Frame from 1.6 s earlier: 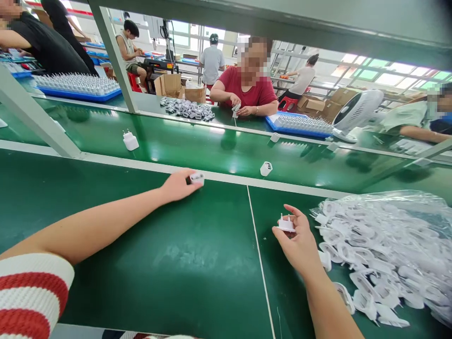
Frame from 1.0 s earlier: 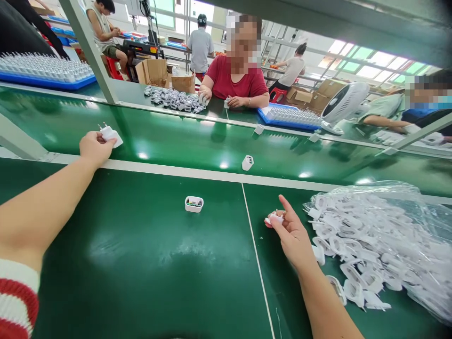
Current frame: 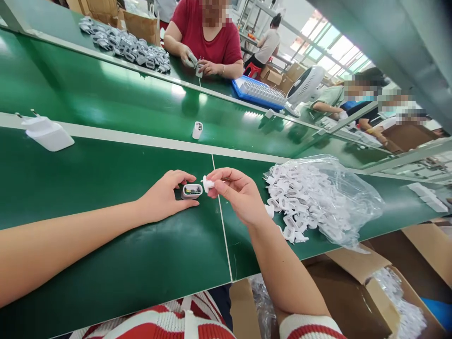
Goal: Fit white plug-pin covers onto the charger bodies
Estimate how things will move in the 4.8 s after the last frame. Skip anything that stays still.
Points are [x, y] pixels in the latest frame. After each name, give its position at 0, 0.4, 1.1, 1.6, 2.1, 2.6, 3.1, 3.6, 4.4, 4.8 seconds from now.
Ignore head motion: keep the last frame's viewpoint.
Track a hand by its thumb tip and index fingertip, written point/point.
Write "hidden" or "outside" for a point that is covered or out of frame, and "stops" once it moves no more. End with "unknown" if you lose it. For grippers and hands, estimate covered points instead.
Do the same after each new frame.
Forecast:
white charger body: [191, 191] [193, 195] [189, 196] [187, 195] [187, 194] [185, 197] [178, 159] [114, 96] [193, 201] [203, 232]
white plug-pin cover: [208, 184] [194, 178] [184, 187] [183, 189] [189, 192] [187, 194] [178, 152] [111, 88] [196, 199] [207, 229]
white plug-pin cover: hidden hidden hidden hidden hidden hidden hidden [260, 204] [218, 191] [228, 202]
left hand: [200, 202]/[196, 186] [197, 204]/[196, 196] [198, 203]/[196, 197] [197, 203]/[196, 197] [198, 204]/[194, 197] [198, 203]/[192, 197] [183, 163]/[181, 154] [130, 96]/[119, 98] [196, 203]/[198, 193] [204, 233]/[207, 221]
right hand: [213, 183]/[214, 182] [205, 189]/[204, 177] [201, 193]/[194, 189] [201, 194]/[193, 191] [197, 196]/[193, 192] [196, 193]/[193, 193] [231, 204]/[247, 183] [257, 202]/[255, 196] [222, 182]/[215, 185] [225, 195]/[221, 186]

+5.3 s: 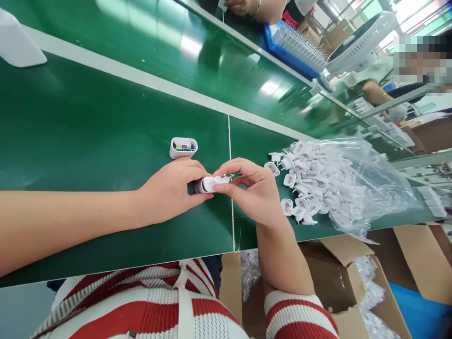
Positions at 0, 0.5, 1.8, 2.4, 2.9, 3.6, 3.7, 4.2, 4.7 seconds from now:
white charger body: [203, 186] [192, 188] [166, 34] outside stops
white plug-pin cover: [216, 183] [195, 185] [166, 18] outside stops
white charger body: [184, 147] [184, 147] [184, 147] [184, 148] [204, 165] [198, 165] [197, 165] [193, 165] [191, 164]
white plug-pin cover: hidden hidden [242, 156] [239, 149] [225, 156] [212, 162] [210, 163] stops
left hand: [214, 194]/[211, 187] [213, 194]/[211, 192] [172, 51]/[161, 40] [195, 159]/[193, 141] [207, 176]/[203, 166] [205, 176]/[201, 170] [205, 176]/[201, 169] [206, 175]/[200, 171] [206, 176]/[203, 167]
right hand: [212, 185]/[215, 180] [217, 182]/[208, 182] [239, 160]/[235, 152] [249, 146]/[242, 145] [224, 156]/[234, 143] [212, 159]/[206, 156] [208, 161]/[202, 156] [207, 160]/[198, 158] [206, 163]/[195, 159]

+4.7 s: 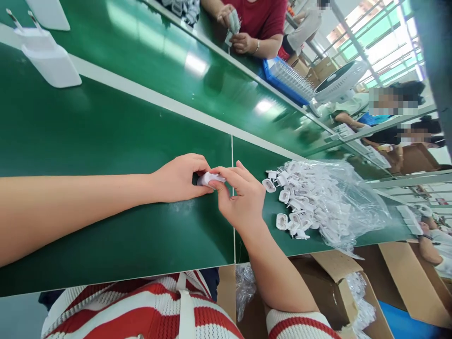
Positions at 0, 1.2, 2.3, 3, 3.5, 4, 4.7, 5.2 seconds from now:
white charger body: [204, 180] outside stops
white plug-pin cover: [214, 178] [164, 41] [164, 41] hidden hidden hidden hidden hidden
white charger with plug pins: [49, 58] [49, 58] [210, 180] [209, 180] [204, 181] [200, 182] [185, 183] [187, 184]
white plug-pin cover: hidden [252, 169] hidden [234, 180] hidden hidden hidden hidden
left hand: [216, 190]/[212, 182] [93, 74]/outside [212, 190]/[211, 184] [209, 190]/[209, 183] [210, 190]/[206, 187] [208, 189]/[205, 187] [205, 190]/[204, 187] [206, 192]/[211, 180]
right hand: [217, 180]/[208, 175] [246, 173]/[241, 156] [207, 175]/[210, 175] [219, 179]/[215, 169] [217, 181]/[206, 175] stops

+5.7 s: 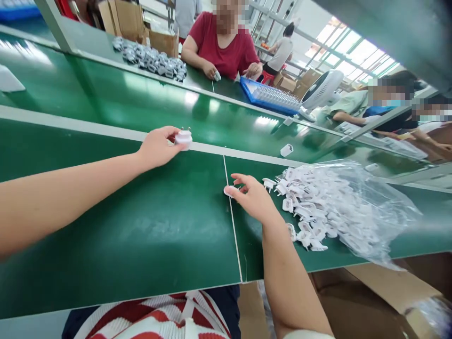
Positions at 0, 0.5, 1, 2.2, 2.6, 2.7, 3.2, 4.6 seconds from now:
white charger with plug pins: [184, 139] [166, 112] [166, 112] [166, 112] hidden hidden hidden hidden
white plug-pin cover: [230, 190] [236, 185] [231, 189] [230, 189] [224, 192] [224, 191] [224, 192] [222, 194]
white charger body: [286, 150] [286, 150] [286, 150] [223, 195] [217, 197] [217, 197] [217, 196] [214, 197]
left hand: [185, 146]/[183, 137] [172, 122]/[144, 98] [272, 155]/[268, 140] [225, 203]/[219, 195] [223, 203]/[218, 198] stops
right hand: [230, 187]/[232, 180] [232, 185]/[228, 183] [223, 189]/[225, 187] [232, 190]/[226, 182] [230, 191]/[225, 189] [229, 191]/[225, 189] [231, 190]/[225, 189] [226, 193]/[221, 192]

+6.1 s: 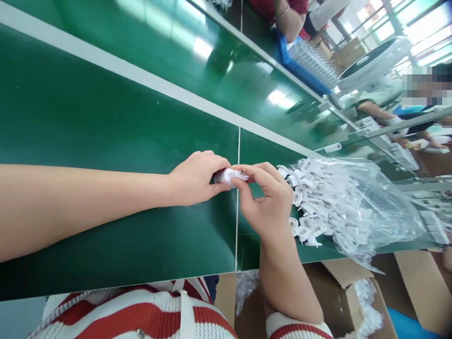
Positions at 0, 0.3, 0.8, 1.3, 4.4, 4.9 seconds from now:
white plug-pin cover: [236, 175] [245, 157] [243, 156] [249, 154] hidden hidden
white charger body: [222, 177] [243, 177] [241, 176] [245, 174] hidden hidden
left hand: [231, 187]/[229, 179] [247, 185]/[241, 175] [248, 183]/[234, 177] [243, 153]/[258, 174] unknown
right hand: [236, 176]/[235, 164] [239, 204]/[260, 150] [237, 192]/[254, 166] [252, 182]/[266, 169] unknown

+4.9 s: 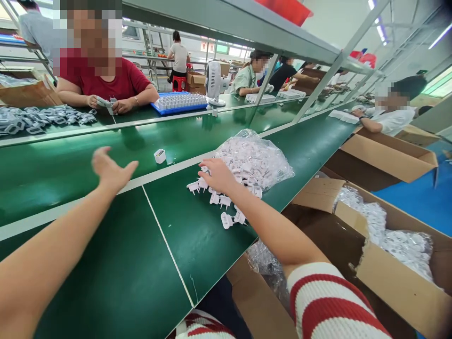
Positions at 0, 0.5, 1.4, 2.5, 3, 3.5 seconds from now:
white charger body: [160, 155] [146, 168] [102, 263] [117, 255] stops
white plug-pin cover: hidden [188, 189] [128, 231] [117, 247] [117, 250] [119, 251]
left hand: [147, 161]/[127, 148] [156, 168]/[154, 164] [132, 256]/[133, 240] [131, 253]/[134, 244] stops
right hand: [202, 172]/[202, 165] [183, 191]/[181, 187] [119, 225]/[122, 225] [124, 243]/[111, 246] [126, 246]/[111, 252] [126, 243]/[117, 253]

